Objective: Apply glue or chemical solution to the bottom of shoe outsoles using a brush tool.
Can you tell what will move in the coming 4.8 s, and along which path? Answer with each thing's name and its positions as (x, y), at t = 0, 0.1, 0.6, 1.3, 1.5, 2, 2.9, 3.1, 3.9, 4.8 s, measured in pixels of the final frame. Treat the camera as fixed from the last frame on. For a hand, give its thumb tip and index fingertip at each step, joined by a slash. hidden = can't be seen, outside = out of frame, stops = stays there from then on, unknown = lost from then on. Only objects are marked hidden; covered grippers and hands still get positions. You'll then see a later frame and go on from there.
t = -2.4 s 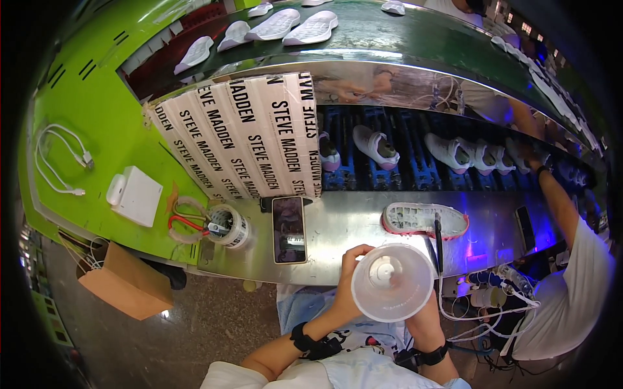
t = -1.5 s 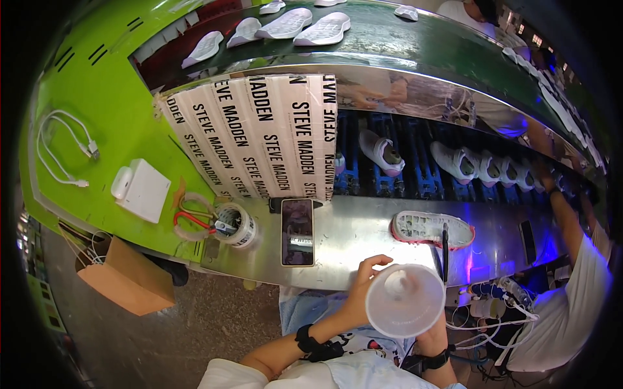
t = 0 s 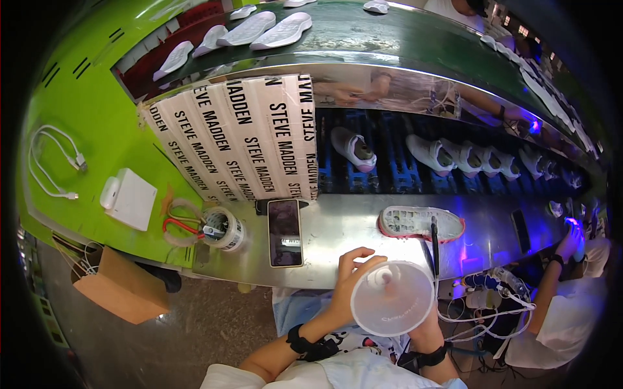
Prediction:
translucent plastic cup: (391, 296) (390, 297) (399, 304) (399, 289) (392, 263) (383, 268) (386, 276) (384, 277) (389, 277) (392, 277)
left hand: (389, 291)/(385, 261) (387, 292)/(382, 262) (392, 297)/(389, 265) (394, 294)/(384, 262) (394, 295)/(381, 265) (366, 243)/(365, 235) (364, 256)/(364, 251) (363, 257)/(363, 252) (365, 260)/(366, 257) (368, 259)/(370, 250)
right hand: (421, 277)/(393, 275) (429, 274)/(395, 269) (394, 288)/(383, 281) (408, 282)/(399, 271) (405, 275)/(379, 268) (421, 273)/(398, 269) (423, 276)/(404, 277) (420, 277)/(402, 279) (426, 274)/(404, 281) (429, 276)/(410, 280)

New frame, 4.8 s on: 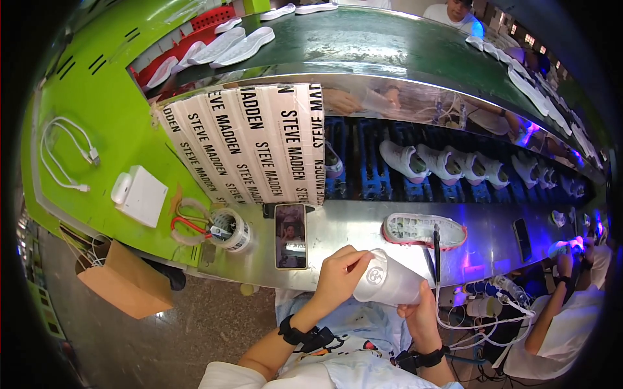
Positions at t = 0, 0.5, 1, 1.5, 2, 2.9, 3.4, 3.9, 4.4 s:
translucent plastic cup: (390, 279) (392, 280) (393, 279) (394, 278) (393, 279) (391, 284) (397, 276) (400, 286) (385, 301)
left hand: (368, 261)/(370, 253) (369, 260)/(371, 253) (368, 263)/(373, 252) (369, 261)/(372, 253) (367, 260)/(370, 252) (365, 267)/(359, 264) (374, 277)/(371, 275) (375, 280)/(379, 285) (383, 310)/(398, 293)
right hand: (427, 279)/(408, 283) (429, 279)/(411, 282) (432, 278)/(414, 280) (431, 278)/(414, 281) (428, 279)/(415, 279) (424, 283)/(415, 282) (433, 276)/(419, 281) (439, 284)/(427, 275) (409, 306)/(417, 283)

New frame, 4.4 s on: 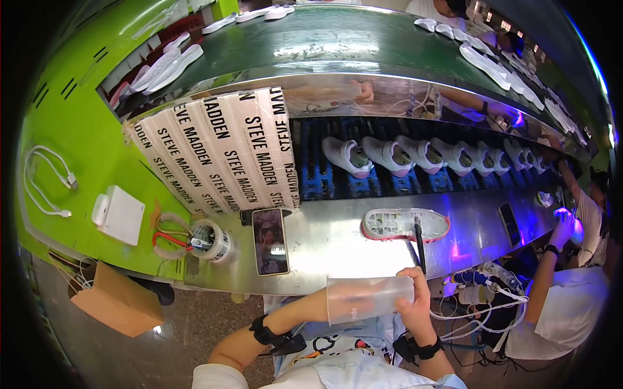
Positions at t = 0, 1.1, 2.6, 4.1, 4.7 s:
translucent plastic cup: (370, 298) (361, 309) (369, 309) (369, 306) (370, 303)
left hand: (368, 307)/(383, 289) (354, 323)/(370, 309) (365, 326)/(379, 308) (378, 311)/(396, 289) (374, 309)/(386, 290)

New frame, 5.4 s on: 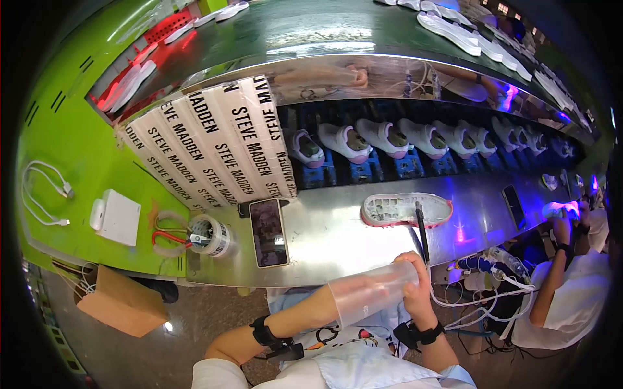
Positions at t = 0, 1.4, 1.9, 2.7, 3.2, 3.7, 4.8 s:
translucent plastic cup: (373, 292) (365, 283) (406, 281) (433, 289) (414, 273) (464, 295) (464, 294)
small whitish dried glue scrap: hidden hidden (362, 284) (346, 266) (380, 279) (386, 287) (381, 264)
left hand: (375, 299)/(391, 291) (366, 294)/(380, 274) (351, 305)/(367, 280) (333, 268)/(334, 257) (379, 287)/(385, 271) (382, 296)/(383, 287) (367, 261)/(376, 245)
right hand: (405, 285)/(398, 261) (394, 270)/(389, 260) (446, 255)/(417, 254) (441, 263)/(414, 258) (396, 308)/(402, 265) (445, 298)/(466, 289) (387, 273)/(386, 258)

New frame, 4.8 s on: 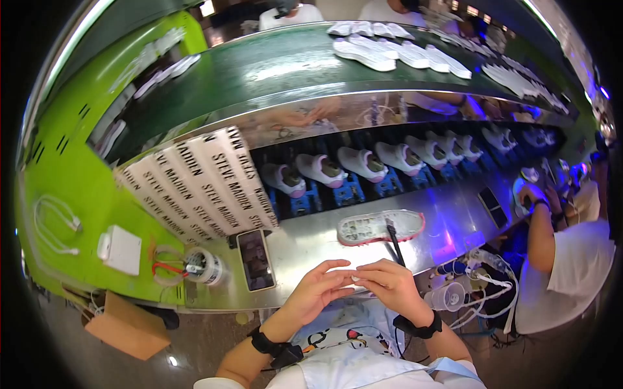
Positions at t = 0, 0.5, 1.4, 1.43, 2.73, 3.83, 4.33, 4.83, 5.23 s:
black glue brush with tube: (395, 243) (395, 243) (395, 243) (395, 243) (402, 239) (401, 251) (409, 252) (420, 255) (390, 282)
white shoe outsole: (364, 55) (364, 55) (364, 55) (364, 55) (364, 55) (364, 55) (364, 55) (339, 41) (348, 245)
small whitish dried glue scrap: (354, 277) (322, 262) (306, 252) (303, 255) hidden hidden (270, 69) stops
left hand: (341, 276)/(349, 262) (319, 276)/(327, 257) (335, 264)/(338, 249) (338, 265)/(339, 250) (326, 210)/(316, 217) (272, 61)/(265, 68) (292, 35)/(283, 45) (331, 33)/(320, 36) (326, 242)/(348, 235)
right hand: (362, 285)/(358, 271) (343, 265)/(339, 253) (347, 249)/(336, 254) (346, 252)/(334, 257) (383, 252)/(375, 273) (415, 253)/(404, 246) (414, 259)/(414, 252) (418, 263)/(420, 249) (390, 285)/(386, 271)

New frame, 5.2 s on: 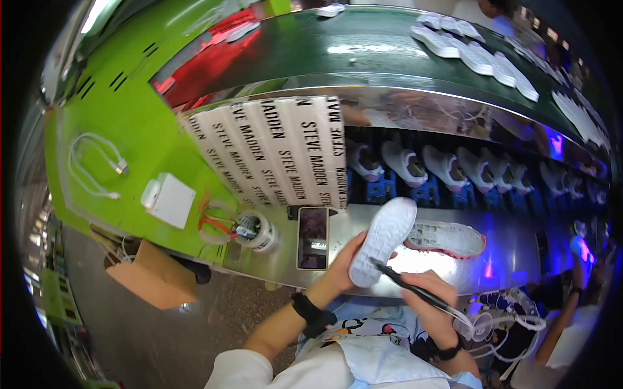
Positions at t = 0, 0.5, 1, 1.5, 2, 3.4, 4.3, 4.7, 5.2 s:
black glue brush with tube: (411, 288) (378, 295) (405, 296) (441, 259) (415, 269) (497, 266) (430, 294) (434, 291) (415, 296)
white shoe outsole: (383, 241) (381, 234) (396, 273) (398, 248) (390, 231) (204, 61) stops
white shoe outsole: (434, 42) (434, 42) (434, 42) (434, 42) (434, 42) (434, 42) (393, 238) (403, 256) (411, 251)
left hand: (364, 233)/(385, 232) (362, 235)/(388, 236) (401, 253)/(408, 266) (381, 243)/(409, 237) (373, 224)/(404, 226) (296, 49)/(321, 44) (357, 239)/(384, 219) (379, 255)/(404, 256) (387, 243)/(409, 249)
right hand: (412, 290)/(413, 276) (371, 294)/(367, 284) (399, 305)/(390, 298) (422, 260)/(422, 247) (412, 264)/(400, 265) (510, 268)/(493, 267) (440, 296)/(445, 280) (418, 280)/(421, 269) (401, 311)/(395, 301)

